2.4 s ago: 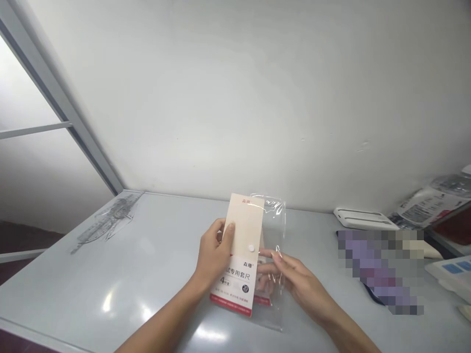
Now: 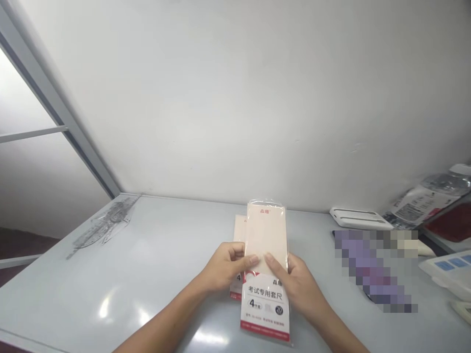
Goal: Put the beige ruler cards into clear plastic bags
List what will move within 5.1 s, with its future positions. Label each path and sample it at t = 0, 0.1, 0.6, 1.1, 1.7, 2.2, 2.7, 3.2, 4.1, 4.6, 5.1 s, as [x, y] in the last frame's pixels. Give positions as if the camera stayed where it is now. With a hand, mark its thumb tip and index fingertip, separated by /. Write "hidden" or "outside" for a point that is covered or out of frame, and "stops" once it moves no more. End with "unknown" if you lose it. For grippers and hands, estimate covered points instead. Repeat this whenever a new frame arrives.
beige ruler card: [266, 269] [263, 269] [251, 253] [249, 256] [249, 256] [257, 251] [269, 258] [269, 273] [269, 274] [271, 270] [277, 253]
clear plastic snap bag: [266, 269] [264, 269] [251, 253] [251, 257] [250, 257] [258, 251] [271, 258] [270, 271] [271, 272] [270, 269] [277, 251]
left hand: [259, 257]/[263, 263] [257, 254]/[262, 262] [236, 238]/[226, 223] [238, 244]/[234, 238] [242, 256]/[228, 263] [245, 238]/[244, 251] [250, 259]/[255, 243] [252, 266]/[259, 257] [253, 265]/[258, 271] [254, 259]/[257, 259] [251, 248]/[241, 227]
right hand: [266, 254]/[261, 263] [266, 253]/[258, 259] [271, 254]/[272, 250] [267, 260]/[268, 275] [274, 254]/[285, 273] [269, 250]/[266, 257] [271, 253]/[263, 259] [268, 266]/[265, 281] [269, 265]/[267, 285] [274, 260]/[270, 277] [278, 250]/[273, 263]

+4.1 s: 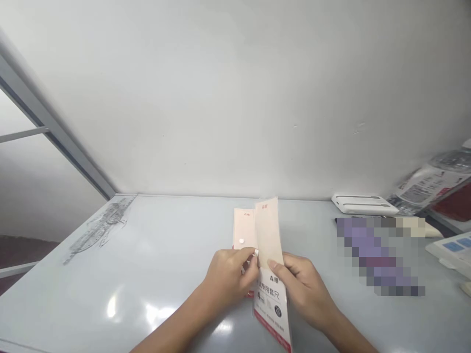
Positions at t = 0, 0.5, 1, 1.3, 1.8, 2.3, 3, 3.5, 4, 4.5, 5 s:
beige ruler card: [271, 269] [271, 266] [277, 248] [274, 250] [265, 248] [196, 234] stops
clear plastic snap bag: [272, 269] [270, 266] [277, 247] [274, 249] [269, 248] [311, 245] [319, 248] stops
beige ruler card: [245, 240] [245, 240] [245, 240] [245, 240] [245, 240] [245, 240] [250, 243] [272, 259] [270, 259] [276, 253] [265, 247]
clear plastic snap bag: [245, 240] [245, 240] [245, 240] [245, 240] [245, 240] [245, 240] [251, 243] [275, 261] [274, 260] [284, 255] [274, 250]
left hand: [253, 260]/[259, 265] [255, 254]/[258, 254] [250, 243]/[240, 222] [243, 239]/[250, 239] [248, 237]/[249, 250] [187, 224]/[186, 230] [234, 240]/[239, 243] [253, 253]/[261, 251] [254, 253]/[257, 262] [242, 236]/[243, 225] [246, 232]/[247, 245]
right hand: [271, 259]/[269, 280] [275, 254]/[272, 271] [279, 244]/[274, 256] [277, 245]/[264, 252] [275, 240]/[262, 241] [306, 233]/[307, 232] [272, 239]/[269, 243] [272, 255]/[266, 271] unknown

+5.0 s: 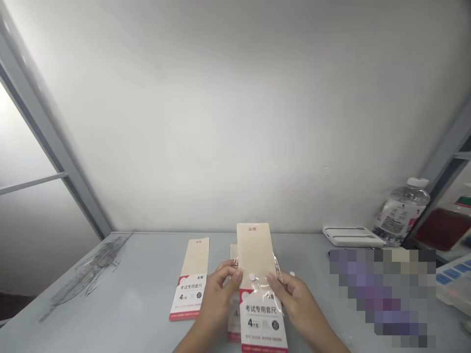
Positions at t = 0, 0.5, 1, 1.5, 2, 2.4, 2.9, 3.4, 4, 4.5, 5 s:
beige ruler card: [259, 286] [193, 275] stops
clear plastic snap bag: [262, 285] [307, 288] [307, 289] [307, 289] [307, 289] [307, 289] [307, 289] [307, 289] [307, 289] [307, 289] hidden
beige ruler card: [234, 289] [234, 289] [234, 289] [251, 282] [266, 307] [267, 308] [268, 312] [263, 309] [259, 293] [262, 283] [250, 281]
clear plastic snap bag: [234, 289] [234, 289] [234, 289] [251, 283] [267, 306] [267, 307] [268, 311] [264, 309] [259, 290] [262, 281] [272, 282]
left hand: [242, 271]/[244, 286] [183, 261]/[182, 269] [234, 292]/[234, 296] [238, 282]/[243, 283] [252, 306]/[261, 303] [254, 305]/[261, 297] [252, 312]/[254, 321] [251, 302]/[250, 323] [242, 279]/[242, 269] [243, 273]/[247, 276] [238, 271]/[236, 283]
right hand: [267, 274]/[263, 290] [302, 269]/[304, 279] [298, 267]/[297, 258] [264, 284]/[260, 277] [267, 301]/[279, 324] [268, 302]/[280, 326] [269, 306]/[284, 329] [266, 304]/[279, 329] [264, 294]/[265, 307] [269, 283]/[263, 278] [279, 270]/[273, 284]

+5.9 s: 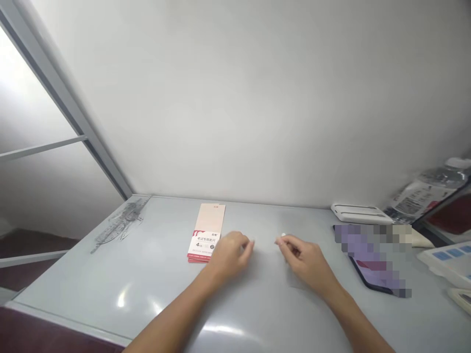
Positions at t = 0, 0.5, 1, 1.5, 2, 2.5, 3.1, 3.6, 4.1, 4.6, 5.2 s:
beige ruler card: [208, 231] [208, 231] [209, 232] [213, 228] [240, 235] [259, 257] [250, 243] [260, 246] [252, 238] [252, 235] [251, 235]
clear plastic snap bag: [298, 247] [298, 247] [298, 247] [306, 246] [309, 247] [297, 241] [283, 241] [289, 245] [276, 251] [275, 250] [272, 250]
left hand: [250, 243]/[248, 253] [245, 238]/[239, 248] [219, 237]/[201, 231] [213, 223]/[205, 228] [237, 228]/[228, 237] [256, 242]/[252, 250] [246, 234]/[247, 239] [253, 238]/[252, 245] [244, 231]/[245, 236] [242, 229]/[244, 232] [240, 229]/[241, 230]
right hand: [281, 242]/[281, 254] [285, 241]/[288, 250] [294, 246]/[313, 247] [303, 241]/[311, 243] [316, 238]/[316, 235] [301, 230]/[296, 221] [291, 235]/[283, 224] [294, 228]/[284, 225] [280, 235]/[267, 239] [279, 236]/[264, 244] [277, 237]/[260, 248]

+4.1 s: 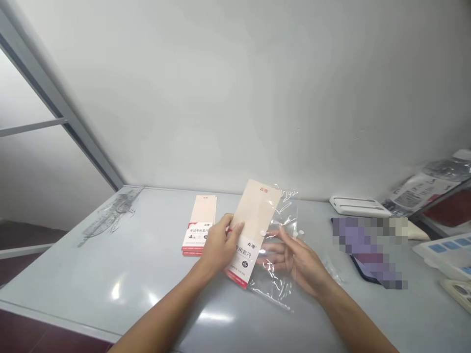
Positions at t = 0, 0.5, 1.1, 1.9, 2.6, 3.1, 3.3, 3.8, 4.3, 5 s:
beige ruler card: [250, 232] [251, 229] [249, 229] [250, 231] [260, 249] [259, 246] [257, 248] [260, 249] [271, 238] [262, 247]
clear plastic snap bag: [277, 247] [276, 245] [273, 245] [270, 239] [269, 252] [262, 245] [259, 247] [261, 248] [270, 237] [262, 246]
left hand: [242, 224]/[242, 229] [240, 223]/[241, 225] [238, 222]/[238, 223] [240, 222]/[244, 215] [256, 244]/[243, 241] [254, 246]/[243, 249] [255, 241]/[245, 247] [251, 237]/[243, 245] [237, 215]/[258, 233] [256, 234]/[256, 244]
right hand: [280, 228]/[265, 232] [279, 229]/[262, 237] [276, 231]/[258, 241] [256, 248]/[242, 255] [265, 242]/[252, 236] [268, 240]/[255, 235] [266, 241]/[254, 236] [266, 241]/[256, 241] [272, 235]/[264, 235] [264, 244]/[258, 242]

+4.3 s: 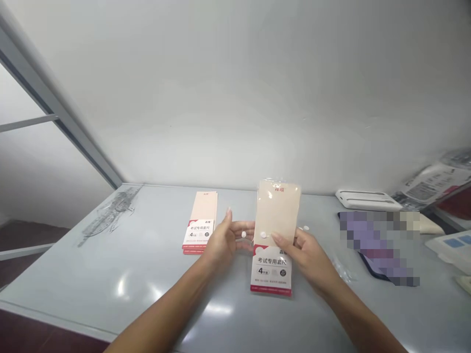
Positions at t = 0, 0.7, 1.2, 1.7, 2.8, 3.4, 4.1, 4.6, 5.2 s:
beige ruler card: [202, 221] [202, 221] [202, 221] [202, 221] [257, 246] [261, 245] [261, 235] [261, 231] [258, 226]
clear plastic snap bag: [323, 244] [323, 244] [323, 244] [323, 244] [298, 241] [298, 235] [301, 244] [292, 241] [284, 236]
beige ruler card: [275, 236] [265, 245] [241, 212] [241, 212] [241, 212] [241, 212] [241, 212] hidden hidden
clear plastic snap bag: [274, 235] [266, 244] [241, 212] [241, 212] [241, 212] [241, 212] [241, 212] hidden hidden
left hand: [239, 213]/[261, 231] [259, 232]/[259, 241] [229, 216]/[218, 209] [212, 228]/[193, 221] [257, 236]/[257, 230] [258, 239]/[259, 227] [253, 230]/[248, 210] [251, 228]/[247, 206] [245, 224]/[241, 206]
right hand: [276, 233]/[267, 232] [267, 242]/[261, 239] [310, 226]/[322, 228] [309, 227]/[323, 237] [305, 227]/[297, 206] [302, 224]/[289, 206] [303, 223]/[278, 210] [291, 226]/[269, 220] [285, 227]/[262, 224]

